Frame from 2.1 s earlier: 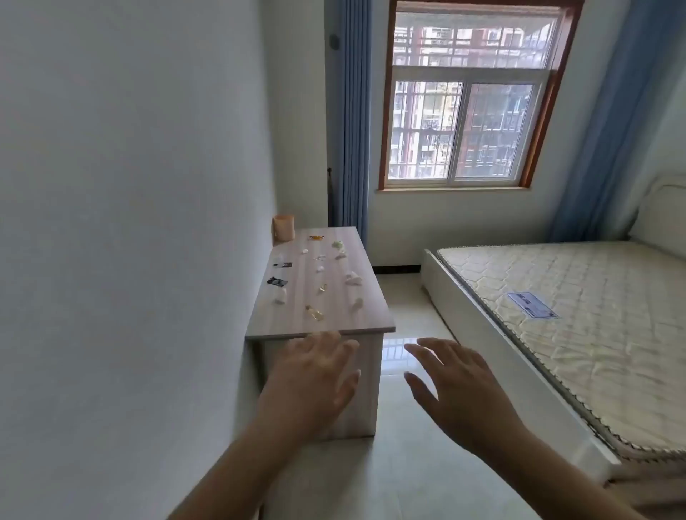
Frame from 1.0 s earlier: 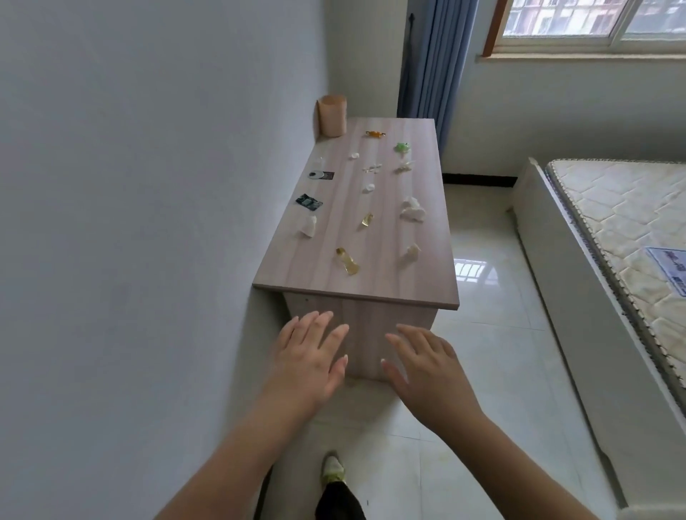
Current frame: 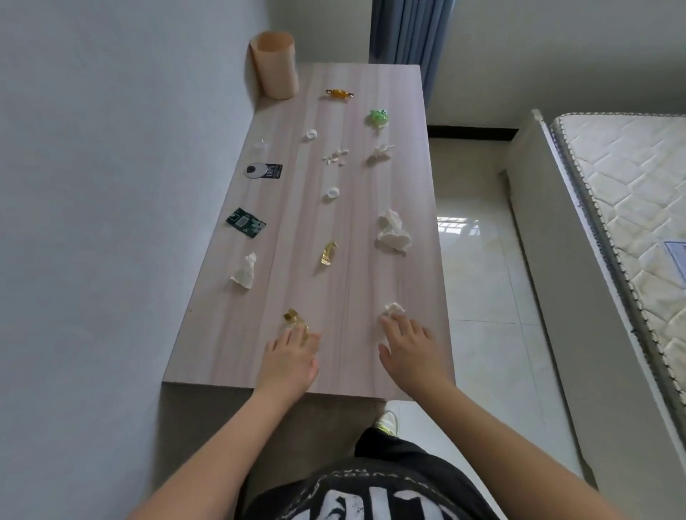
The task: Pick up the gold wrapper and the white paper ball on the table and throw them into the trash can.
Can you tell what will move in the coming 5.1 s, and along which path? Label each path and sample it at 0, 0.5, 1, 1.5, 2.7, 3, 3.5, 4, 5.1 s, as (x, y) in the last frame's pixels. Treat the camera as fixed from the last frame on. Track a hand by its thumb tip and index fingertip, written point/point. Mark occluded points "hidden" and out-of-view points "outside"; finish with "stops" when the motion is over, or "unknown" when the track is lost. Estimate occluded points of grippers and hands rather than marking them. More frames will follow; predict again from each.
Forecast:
crumpled white tissue: (244, 272) (244, 272) (244, 272) (250, 257) (335, 257) hidden hidden hidden hidden
large crumpled white tissue: (393, 233) (393, 233) (393, 233) (393, 233) (393, 233) (393, 233) (400, 242) (422, 243) (570, 151)
left hand: (316, 358)/(317, 333) (324, 342)/(315, 314) (272, 319)/(281, 314) (243, 257)/(238, 269) (337, 247)/(324, 257) (377, 238)/(377, 227) (404, 248)/(391, 234) (422, 243)/(415, 250) (573, 147)/(560, 155)
right hand: (382, 344)/(383, 319) (389, 325)/(373, 301) (353, 288)/(347, 291) (310, 250)/(322, 226) (394, 252)/(406, 268) (413, 236)/(418, 241) (462, 221)/(483, 230) (491, 246)/(499, 240) (600, 161)/(606, 159)

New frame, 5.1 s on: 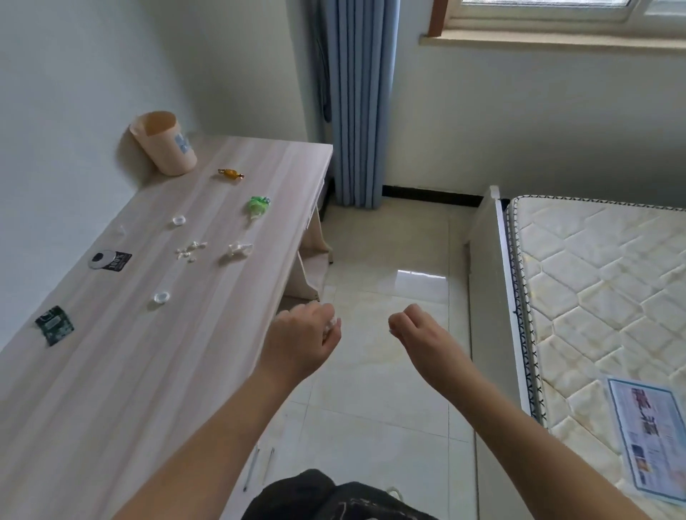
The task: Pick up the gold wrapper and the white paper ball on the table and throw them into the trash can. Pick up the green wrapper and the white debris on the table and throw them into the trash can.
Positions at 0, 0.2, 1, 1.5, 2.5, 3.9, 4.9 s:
large crumpled white tissue: (327, 327) (314, 288) (290, 175) (274, 145) (176, 123) hidden hidden
left hand: (335, 319)/(321, 327) (314, 283)/(304, 292) (287, 173)/(283, 178) (274, 146)/(271, 145) (173, 120)/(171, 123) (165, 120)/(151, 116) (275, 208)/(261, 207)
right hand: (396, 330)/(400, 331) (370, 288)/(385, 290) (346, 158)/(351, 160) (312, 120)/(316, 124) (169, 103)/(164, 105) (200, 138)/(192, 138) (257, 168)/(241, 175)

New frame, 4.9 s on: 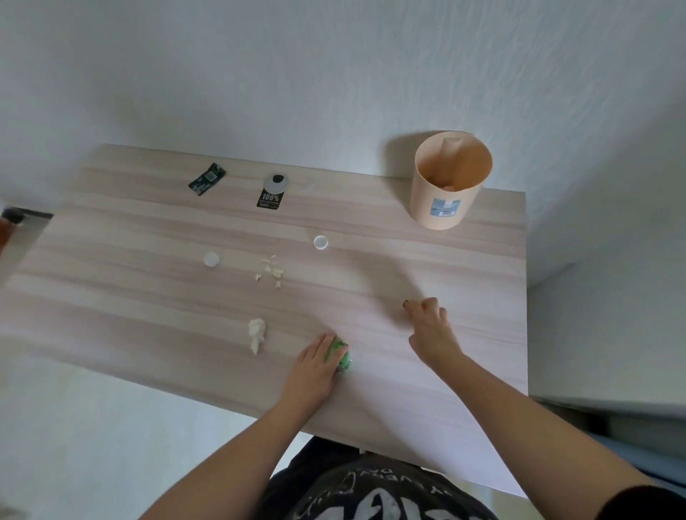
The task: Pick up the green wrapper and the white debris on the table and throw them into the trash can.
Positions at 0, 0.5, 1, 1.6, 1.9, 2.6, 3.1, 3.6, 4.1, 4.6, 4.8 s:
orange-gold candy wrapper: (401, 309) (396, 319) hidden hidden hidden hidden (298, 260) (301, 279) (296, 287) (259, 273) (255, 272)
left hand: (334, 378)/(341, 352) (279, 348)/(294, 333) (198, 312)/(195, 310) (172, 285)/(198, 265) (209, 257)/(204, 246) (220, 264)/(215, 260) (238, 258)/(234, 258) (271, 258)/(275, 252) (212, 256)/(213, 256) (197, 247)/(197, 242) (196, 246)/(199, 244)
right hand: (428, 334)/(410, 307) (396, 322)/(396, 320) (237, 332)/(257, 304) (265, 298)/(270, 298) (271, 276)/(281, 262) (271, 263)/(278, 267) (280, 251)/(291, 267) (285, 269)/(294, 285) (279, 278)/(288, 294) (243, 266)/(254, 280) (239, 265)/(250, 279)

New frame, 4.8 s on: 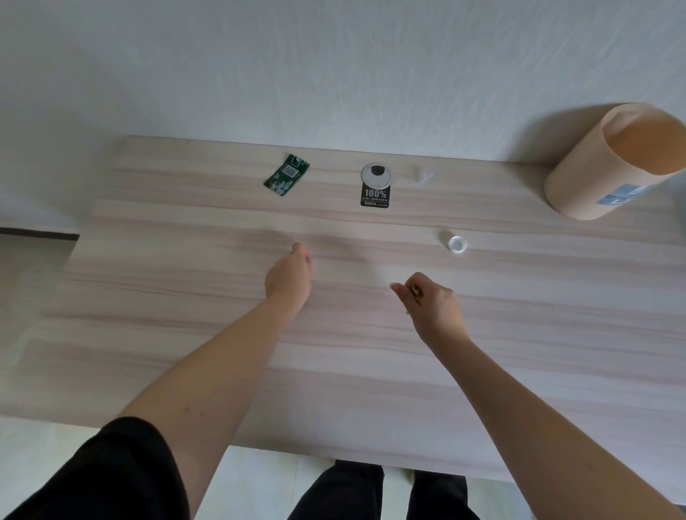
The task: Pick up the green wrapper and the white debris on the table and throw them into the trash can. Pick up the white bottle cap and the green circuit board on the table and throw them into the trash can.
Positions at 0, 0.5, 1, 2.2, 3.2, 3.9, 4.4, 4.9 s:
orange-gold candy wrapper: (416, 291) (458, 295) (583, 249) hidden hidden hidden hidden hidden
left hand: (302, 261)/(303, 258) (286, 266)/(288, 265) (426, 201)/(423, 202) (631, 117)/(630, 122) outside (502, 283)/(513, 250) (328, 335)/(338, 292) (325, 269)/(333, 229)
right hand: (396, 284)/(410, 300) (433, 286)/(450, 304) (552, 241)/(572, 260) (647, 146)/(643, 132) outside (611, 276)/(615, 235) (474, 329)/(481, 285) (457, 266)/(462, 234)

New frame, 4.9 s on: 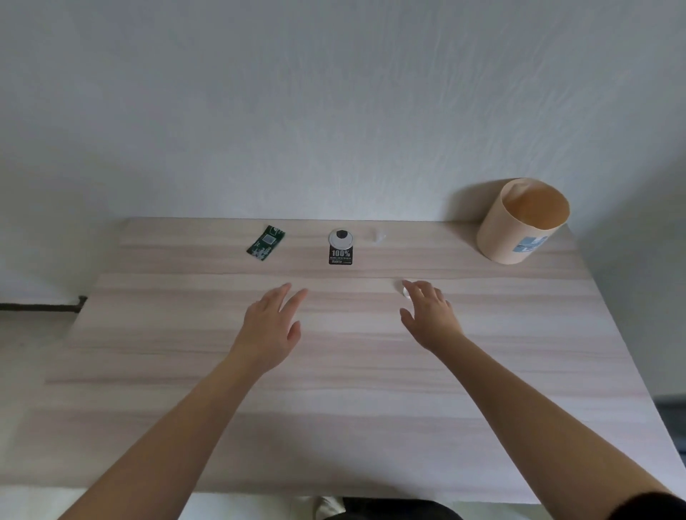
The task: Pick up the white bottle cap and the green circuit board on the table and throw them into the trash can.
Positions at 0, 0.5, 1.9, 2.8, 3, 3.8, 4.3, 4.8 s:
white bottle cap: (406, 291) hidden hidden hidden hidden outside hidden hidden
green circuit board: (266, 242) (266, 242) (276, 285) (495, 479) outside (672, 352) (643, 247) (555, 191)
left hand: (296, 320)/(301, 286) (279, 278)/(284, 250) (260, 286)/(275, 271) (508, 486)/(496, 481) outside (665, 352)/outside (643, 249)/(650, 246) (553, 197)/(564, 183)
right hand: (404, 309)/(406, 283) (409, 294)/(403, 280) (376, 269)/(372, 267) outside outside outside outside (575, 191)/(564, 185)

